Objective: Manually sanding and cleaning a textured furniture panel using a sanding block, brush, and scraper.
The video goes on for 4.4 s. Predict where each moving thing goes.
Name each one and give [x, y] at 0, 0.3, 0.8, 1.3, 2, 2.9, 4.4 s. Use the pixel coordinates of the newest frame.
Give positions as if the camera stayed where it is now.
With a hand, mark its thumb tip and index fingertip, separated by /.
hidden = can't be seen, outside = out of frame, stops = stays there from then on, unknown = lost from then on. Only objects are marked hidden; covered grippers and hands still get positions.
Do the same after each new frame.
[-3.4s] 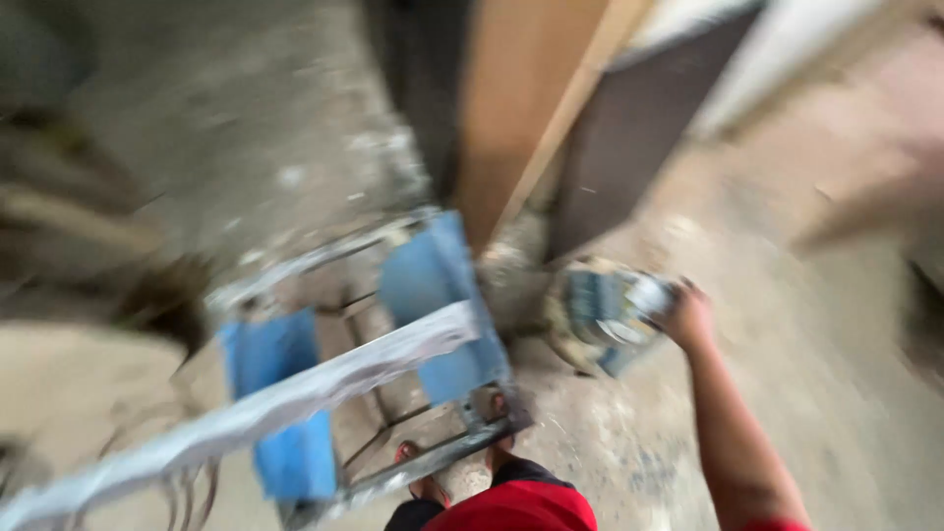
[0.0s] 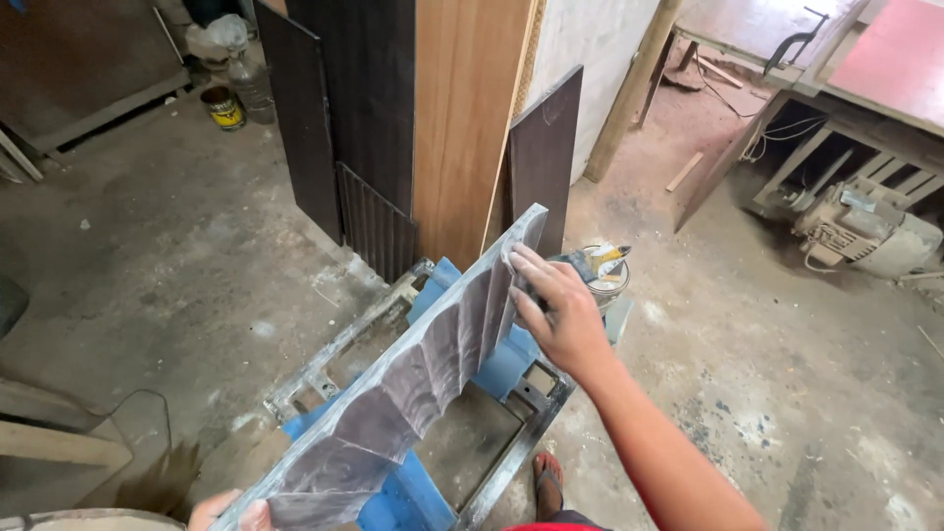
folded gray sandpaper pad: [524, 280] [482, 309] [457, 331] [472, 280] [470, 277] [471, 279] [431, 334]
left hand: [265, 500]/[252, 527] [266, 492]/[253, 492] [272, 488]/[252, 479] [278, 501]/[271, 500] [284, 499]/[274, 502] [283, 507]/[278, 505] [273, 496]/[264, 495]
right hand: [513, 291]/[510, 255] [476, 312]/[458, 318] [451, 339]/[435, 339] [524, 327]/[471, 267] [523, 309]/[462, 275] [514, 333]/[476, 271] [467, 380]/[435, 344]

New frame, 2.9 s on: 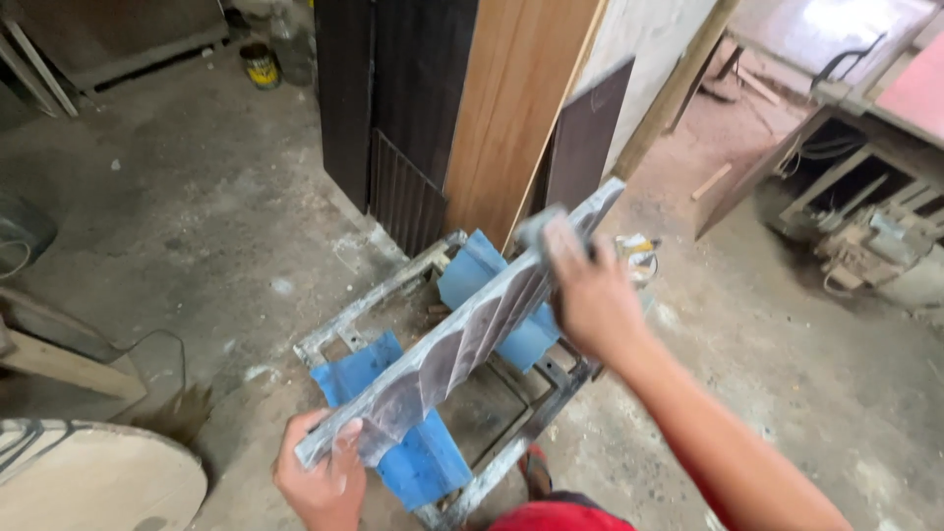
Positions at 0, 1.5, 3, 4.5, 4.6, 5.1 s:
dark fluted furniture panel: [465, 336] [461, 333] [471, 318] [482, 310] stops
folded gray sandpaper pad: [543, 233] [503, 279] [424, 382] [375, 394] [345, 421] [353, 428]
left hand: [350, 423]/[339, 425] [338, 413]/[324, 415] [341, 412]/[330, 413] [372, 404]/[341, 407] [354, 414]/[338, 406] [351, 408]/[335, 400]
right hand: [578, 290]/[549, 225] [533, 327]/[506, 288] [459, 423]/[422, 374] [402, 444]/[378, 384] [395, 464]/[360, 410] [385, 487]/[354, 435]

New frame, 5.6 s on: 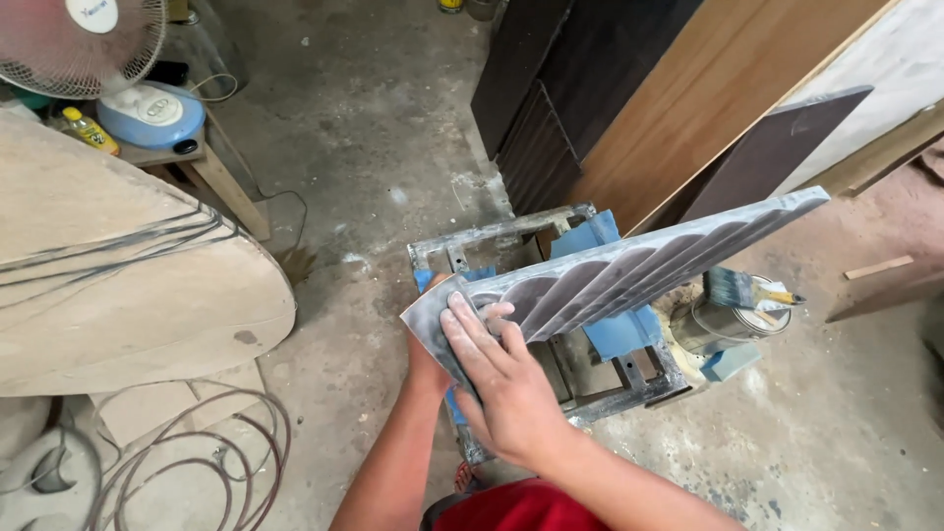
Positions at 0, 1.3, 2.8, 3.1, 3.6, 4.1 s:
dark fluted furniture panel: [619, 268] [625, 266] [684, 249] [647, 258] [669, 271] [655, 274]
folded gray sandpaper pad: [438, 319] [452, 313] [907, 198] [824, 201] [581, 290] [535, 311]
left hand: [455, 294]/[457, 297] [486, 297]/[471, 293] [745, 241]/[735, 224] [629, 266]/[615, 247] [526, 332]/[453, 295] [523, 331]/[445, 284]
right hand: [466, 378]/[455, 314] [467, 382]/[451, 320] [911, 219]/[908, 207] [862, 203]/[814, 187] [626, 309]/[574, 279] [595, 332]/[514, 305]

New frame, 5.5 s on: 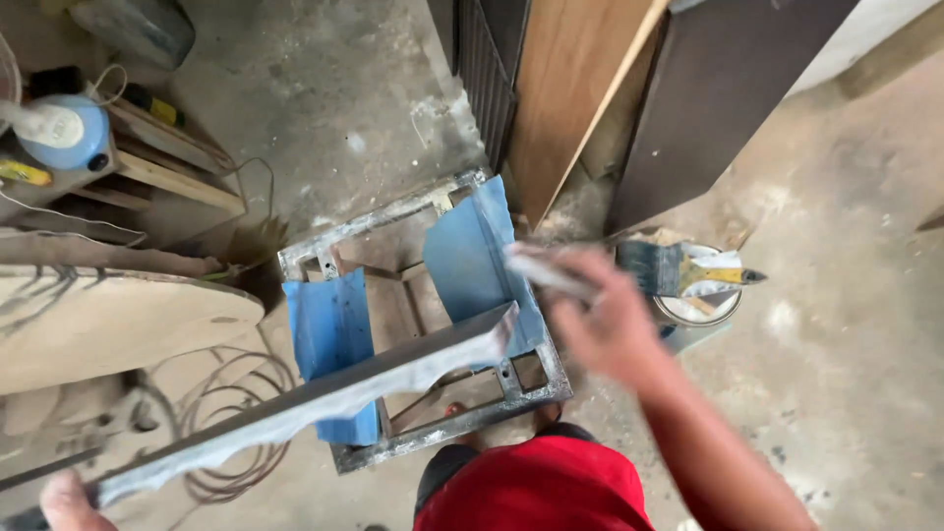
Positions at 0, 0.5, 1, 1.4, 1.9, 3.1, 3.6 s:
dark fluted furniture panel: hidden [252, 448] [285, 418] [308, 361] [290, 378] [171, 459] [170, 472]
folded gray sandpaper pad: [549, 274] [529, 390] [528, 308] [531, 323] [448, 359] hidden hidden
right hand: [551, 301]/[535, 261] [527, 405]/[507, 350] [534, 313]/[512, 299] [527, 333]/[536, 299] [432, 369]/[476, 335] [85, 458]/[128, 387] [62, 490]/[128, 407]

